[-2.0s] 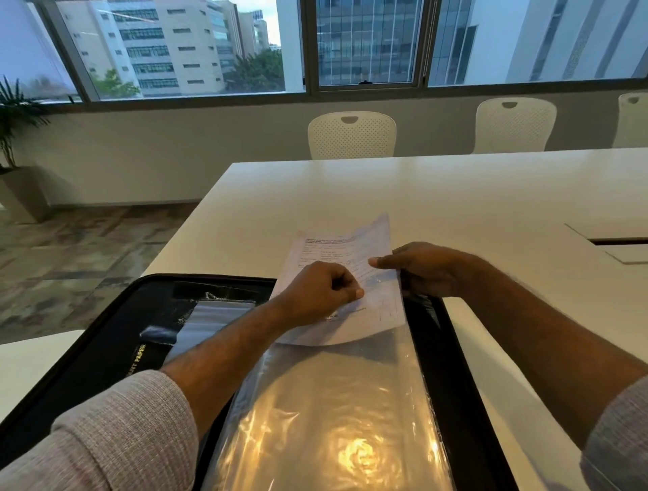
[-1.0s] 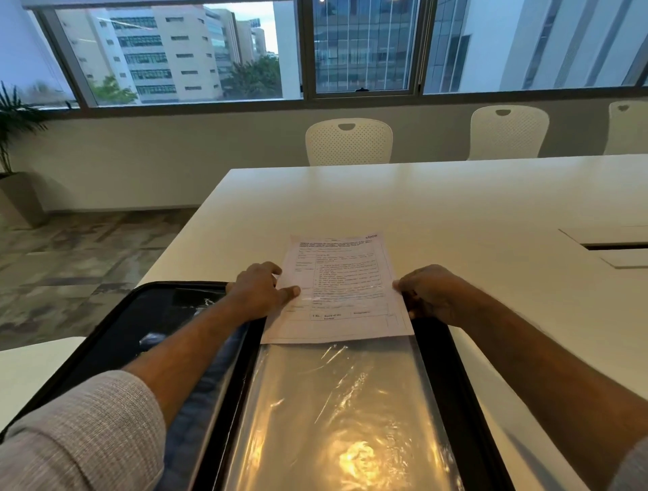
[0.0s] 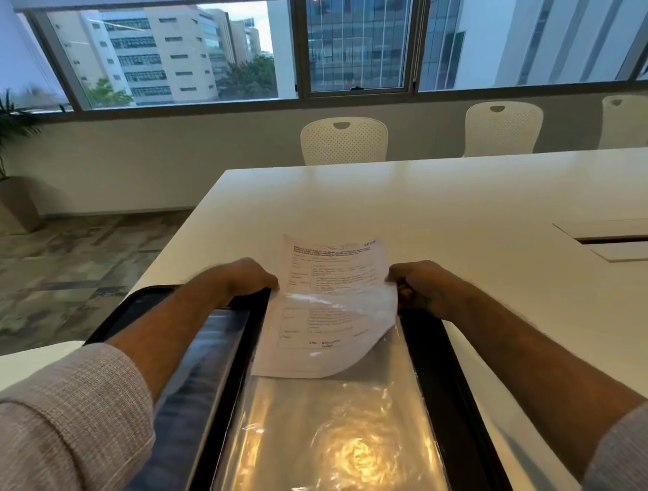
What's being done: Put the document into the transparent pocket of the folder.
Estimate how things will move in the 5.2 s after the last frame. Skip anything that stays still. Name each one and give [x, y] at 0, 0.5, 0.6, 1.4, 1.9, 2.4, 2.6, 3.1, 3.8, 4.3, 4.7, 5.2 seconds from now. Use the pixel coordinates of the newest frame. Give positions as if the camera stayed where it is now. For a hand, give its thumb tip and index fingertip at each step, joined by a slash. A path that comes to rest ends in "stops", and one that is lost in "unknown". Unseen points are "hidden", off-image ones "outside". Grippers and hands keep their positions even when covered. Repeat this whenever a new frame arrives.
printed paper document: [327, 303] [333, 301] [333, 298] [333, 311] [342, 312] [340, 330] [336, 340] [336, 370] [335, 399] [340, 408] [350, 433] [345, 441]
left hand: [276, 285]/[272, 290] [285, 274]/[281, 284] [288, 269]/[283, 282] [318, 261]/[302, 240] [356, 249]/[336, 245] [346, 249]/[345, 254] [335, 257]/[343, 259] [315, 304]/[311, 271] [308, 308]/[301, 307] [312, 284]/[291, 282] [296, 383]/[296, 354] outside/[273, 406]
right hand: [385, 282]/[384, 284] [390, 317]/[380, 298] [392, 311]/[384, 299] [378, 294]/[385, 286] [381, 287]/[391, 274] [386, 287]/[395, 273] [388, 288]/[397, 272] [386, 290]/[396, 269] [381, 296]/[383, 283] [397, 328]/[407, 300] [390, 325]/[400, 297] [382, 440]/[392, 357]

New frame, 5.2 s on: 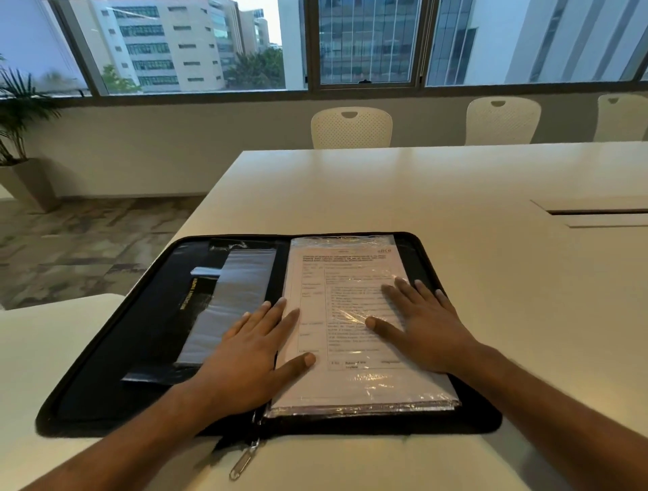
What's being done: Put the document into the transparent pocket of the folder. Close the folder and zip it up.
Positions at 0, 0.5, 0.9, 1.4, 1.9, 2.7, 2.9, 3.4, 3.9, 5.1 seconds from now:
black zippered portfolio folder: [278, 324] [278, 324] [278, 324] [280, 315] [277, 309] [370, 291] [374, 300] [377, 304] stops
left hand: [309, 357]/[296, 301] [304, 330]/[288, 288] [200, 343]/[160, 316] [97, 311]/[76, 305] [149, 274]/[58, 208] [412, 372]/[409, 309] [401, 378]/[396, 328] [320, 377]/[305, 343] [297, 427]/[313, 377] [275, 462]/[297, 408]
right hand: [373, 320]/[384, 280] [382, 308]/[394, 268] [359, 350]/[366, 293] [355, 356]/[358, 303] [355, 344]/[359, 297] [452, 313]/[460, 277] [460, 336]/[463, 300] [449, 341]/[452, 322] [393, 338]/[406, 350] [285, 429]/[294, 420]

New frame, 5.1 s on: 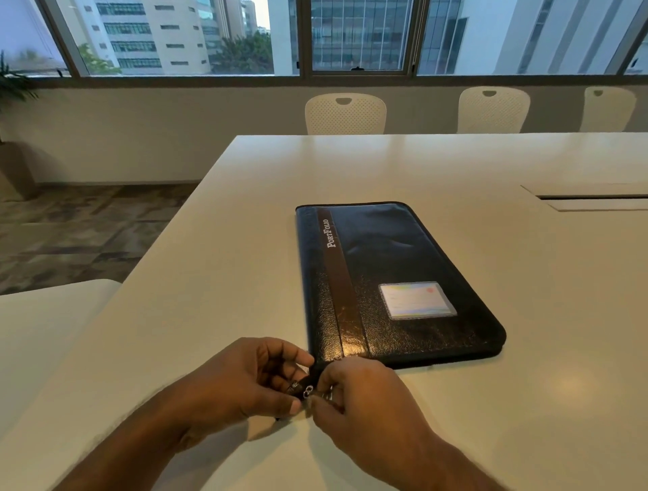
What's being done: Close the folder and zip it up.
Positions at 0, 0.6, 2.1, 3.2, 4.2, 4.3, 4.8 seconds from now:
left hand: [291, 421]/[310, 373] [306, 407]/[310, 389] [271, 385]/[278, 384] [452, 359]/[439, 313] [418, 362]/[417, 339] [419, 361]/[418, 339] [444, 365]/[427, 358]
right hand: [301, 391]/[308, 384] [297, 394]/[310, 404] [410, 356]/[419, 376] [492, 354]/[502, 373] [500, 325]/[506, 339] [498, 324]/[505, 337] [488, 311]/[493, 322]

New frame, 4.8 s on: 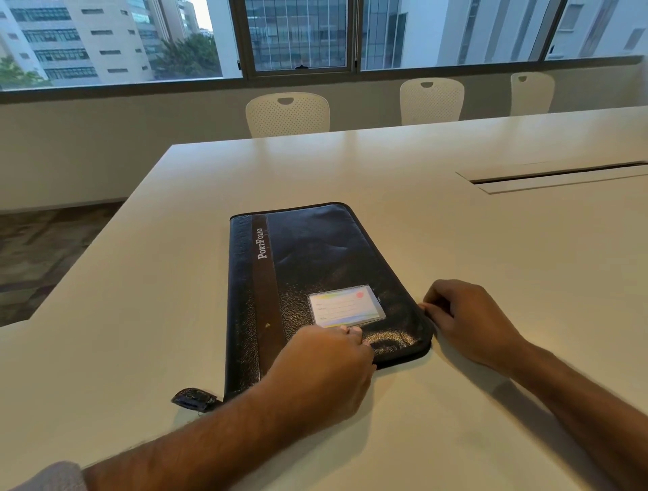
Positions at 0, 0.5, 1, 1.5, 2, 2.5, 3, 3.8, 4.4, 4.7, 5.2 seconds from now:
black zippered portfolio folder: [316, 294] [317, 293] [314, 297] [314, 297] [315, 297] [316, 296] [318, 296] [321, 303] [320, 312] stops
left hand: [376, 369]/[362, 362] [394, 288]/[365, 252] [392, 291]/[367, 254] [392, 293]/[370, 255] [393, 295]/[371, 257] [394, 297]/[372, 259] [393, 297]/[373, 258] [340, 239]/[315, 216] [345, 257]/[323, 229] stops
right hand: [421, 304]/[426, 315] [421, 304]/[419, 311] [409, 290]/[408, 295] [400, 278]/[399, 282] [394, 265]/[392, 269] [383, 249]/[382, 253] [369, 230]/[368, 236] [364, 224]/[362, 230] [355, 212]/[353, 215] [347, 209]/[341, 211] [351, 209]/[350, 214]

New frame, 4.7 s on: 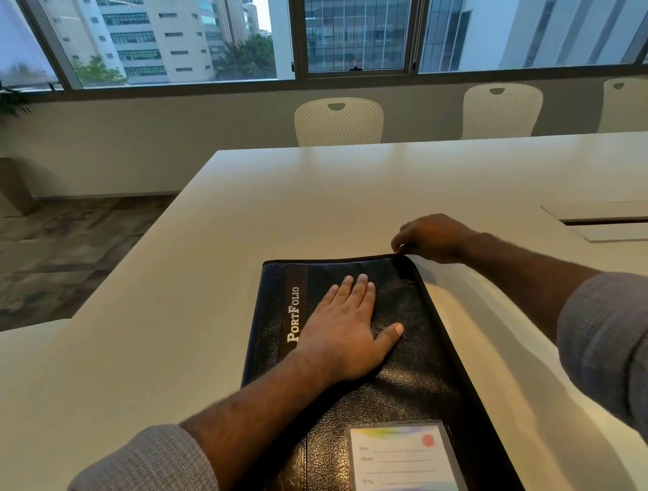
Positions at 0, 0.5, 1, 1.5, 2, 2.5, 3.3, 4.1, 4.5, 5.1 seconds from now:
left hand: [398, 324]/[373, 278] [399, 326]/[373, 277] [394, 265]/[372, 247] [376, 254]/[359, 254] [380, 261]/[364, 255] [378, 247]/[361, 253] [380, 256]/[363, 257] [326, 251]/[308, 250] [297, 253]/[278, 249] [293, 253]/[274, 253]
right hand: [401, 251]/[394, 251] [407, 251]/[405, 256] [406, 254]/[400, 253] [414, 257]/[407, 257] [390, 245]/[385, 243] [381, 247]/[374, 243] [385, 257]/[379, 254] [375, 265]/[382, 247] stops

